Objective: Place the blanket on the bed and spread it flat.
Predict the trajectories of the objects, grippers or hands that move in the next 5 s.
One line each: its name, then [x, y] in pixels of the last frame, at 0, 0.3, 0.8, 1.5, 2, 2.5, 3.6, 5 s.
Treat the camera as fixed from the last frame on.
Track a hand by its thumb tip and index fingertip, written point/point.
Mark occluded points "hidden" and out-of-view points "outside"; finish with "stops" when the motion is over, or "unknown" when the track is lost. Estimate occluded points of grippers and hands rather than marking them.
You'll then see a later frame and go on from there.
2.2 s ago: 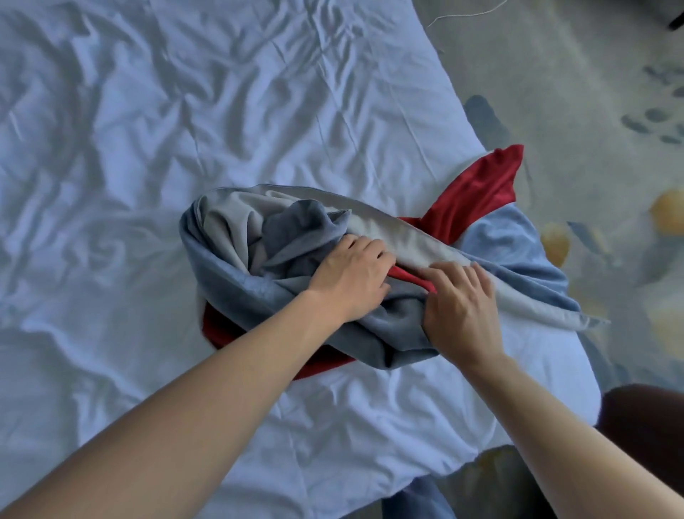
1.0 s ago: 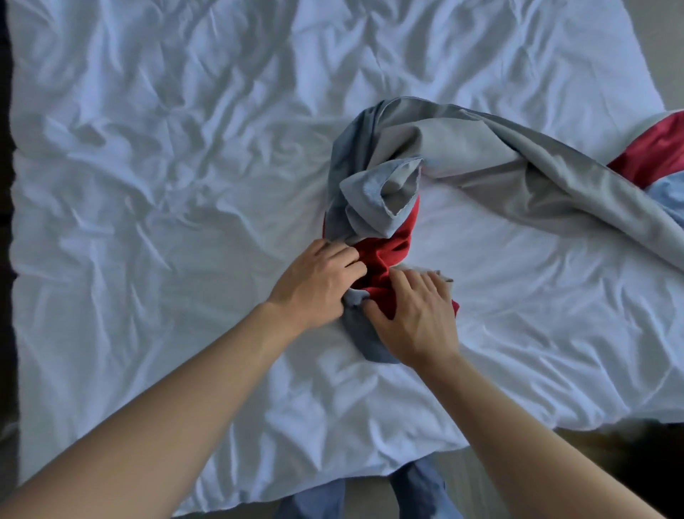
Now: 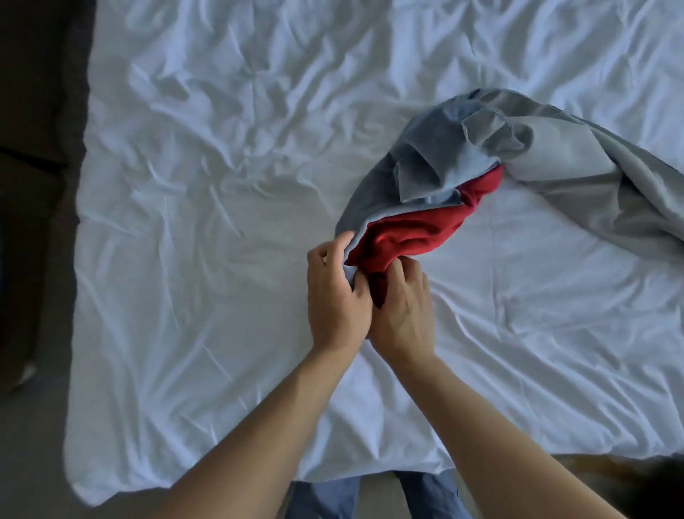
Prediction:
blue and red blanket with gray backing: [513, 150] [412, 175] [417, 170] [364, 166] [433, 164] [589, 174] [558, 268] [567, 234]
left hand: [352, 274]/[349, 233] [249, 250]/[237, 210] [320, 278]/[286, 225] [200, 218]/[206, 183] [412, 206]/[407, 157] [571, 156]/[555, 139] [532, 319]/[542, 322] [565, 171]/[553, 178]
right hand: [368, 288]/[376, 272] [261, 270]/[273, 239] [339, 271]/[318, 206] [275, 225]/[255, 181] [451, 200]/[463, 153] [652, 164]/[666, 136] [622, 349]/[626, 362] [645, 177]/[643, 177]

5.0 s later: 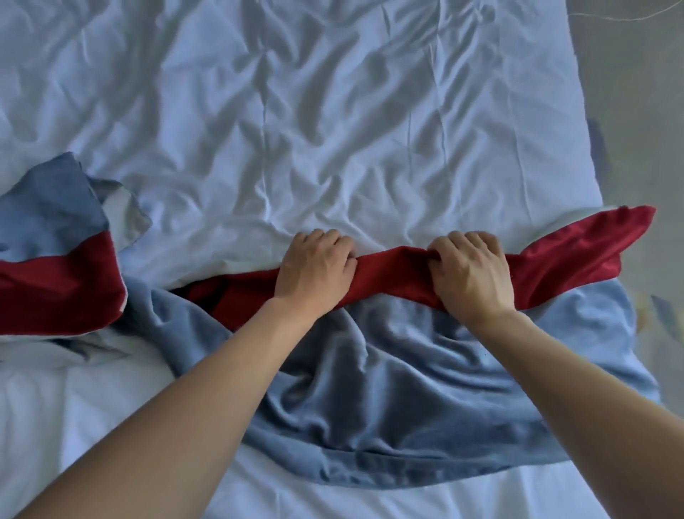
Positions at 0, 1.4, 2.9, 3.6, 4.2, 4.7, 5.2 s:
blue and red blanket with gray backing: [347, 326] [322, 310] outside outside outside [8, 323] [60, 341]
left hand: [349, 253]/[343, 258] [324, 208]/[316, 211] outside outside outside outside outside
right hand: [443, 256]/[442, 255] [401, 207]/[389, 197] outside outside outside [52, 288]/[56, 262] [40, 308]/[39, 308]

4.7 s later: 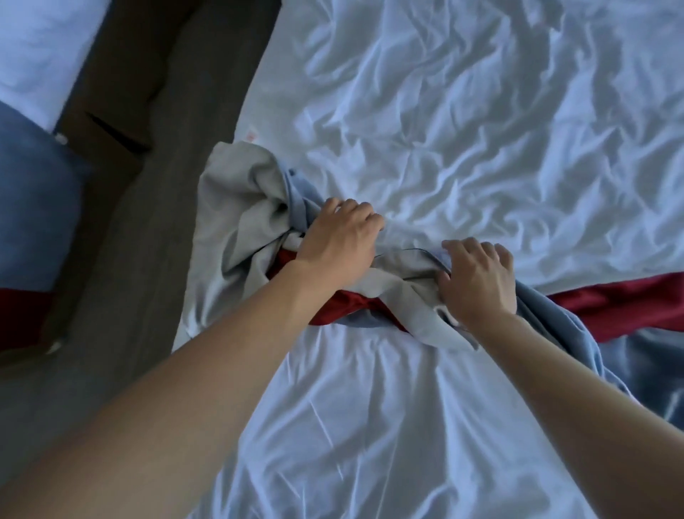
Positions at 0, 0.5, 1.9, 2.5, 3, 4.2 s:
blue and red blanket with gray backing: [427, 294] [552, 329] [509, 378] [472, 342] [375, 348] [405, 361]
left hand: [370, 238]/[376, 226] [405, 272]/[400, 266] [349, 265]/[320, 220] [334, 189]/[355, 175] [233, 199]/[258, 181] [334, 282]/[330, 280]
right hand: [450, 272]/[448, 250] [472, 290]/[467, 290] [394, 321]/[394, 310] [356, 249]/[370, 236] [333, 247]/[341, 239] [381, 295]/[374, 288]

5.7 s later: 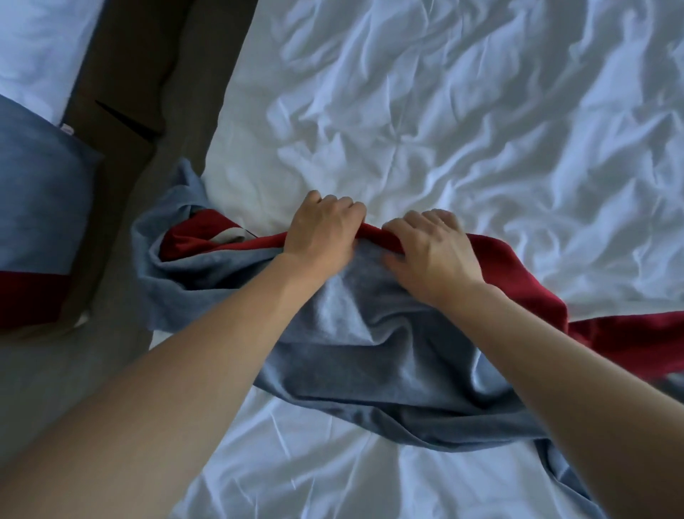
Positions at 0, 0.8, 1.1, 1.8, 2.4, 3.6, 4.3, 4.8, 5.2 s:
blue and red blanket with gray backing: [427, 353] [361, 314] [346, 305] [325, 288] [328, 282] [294, 282] [318, 292] [299, 283] [298, 279]
left hand: [350, 227]/[352, 222] [254, 209]/[246, 204] [240, 202]/[229, 196] [201, 158]/[208, 161] [206, 162]/[206, 164] [203, 166]/[194, 171] [238, 164]/[232, 162] [143, 124]/[152, 143] [138, 131]/[126, 132]
right hand: [394, 245]/[397, 235] [349, 200]/[353, 199] [324, 189]/[321, 191] [256, 168]/[268, 165] [287, 153]/[292, 151] [232, 150]/[238, 150] [241, 198]/[259, 187] [206, 170]/[233, 167] [237, 156]/[250, 151]

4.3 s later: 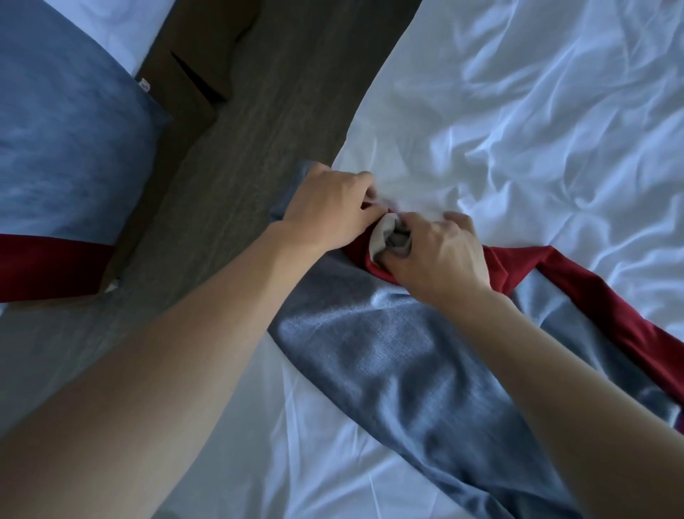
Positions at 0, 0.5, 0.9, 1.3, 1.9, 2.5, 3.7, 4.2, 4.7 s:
blue and red blanket with gray backing: [470, 375] [471, 373] [457, 359] [457, 380] [479, 354] [563, 445] [499, 435] [472, 423] [605, 502]
left hand: [388, 197]/[373, 188] [305, 136]/[304, 158] [293, 141]/[273, 136] [315, 220]/[305, 209] [287, 338]/[275, 332] [330, 390]/[327, 406] [266, 343]/[275, 333] [247, 394]/[254, 390] [416, 497]/[440, 488]
right hand: [385, 239]/[404, 228] [381, 213]/[395, 207] [403, 195]/[412, 188] [370, 251]/[370, 226] [371, 394]/[367, 390] [364, 510]/[360, 495] [381, 439]/[374, 446] [341, 437]/[335, 443] outside

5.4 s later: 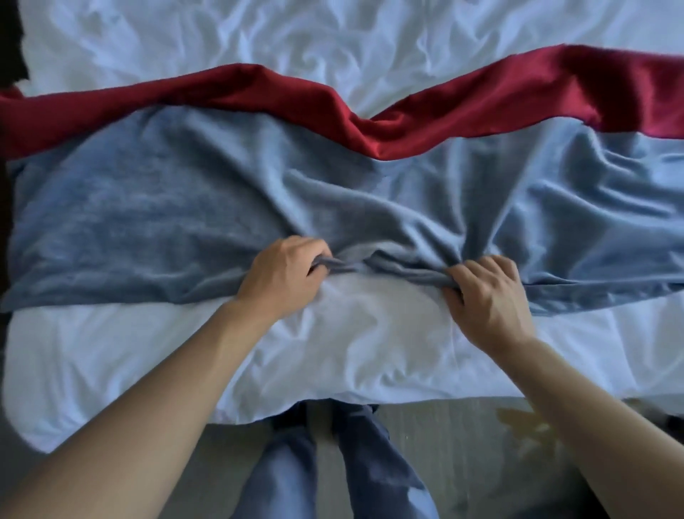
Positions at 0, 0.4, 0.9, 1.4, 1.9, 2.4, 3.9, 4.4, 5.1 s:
blue and red blanket with gray backing: [358, 198] [380, 220] [434, 220] [514, 215] [601, 221] [672, 212] [622, 207] [591, 190] [613, 172]
left hand: [321, 267]/[323, 265] [375, 306]/[383, 286] [540, 340]/[532, 317] [596, 334]/[609, 322] outside outside [655, 116]/[653, 105] [627, 82]/[621, 89] [628, 47]/[622, 50]
right hand: [452, 277]/[460, 287] [475, 343]/[481, 312] [565, 315]/[562, 291] [673, 336]/[666, 330] outside outside outside outside outside

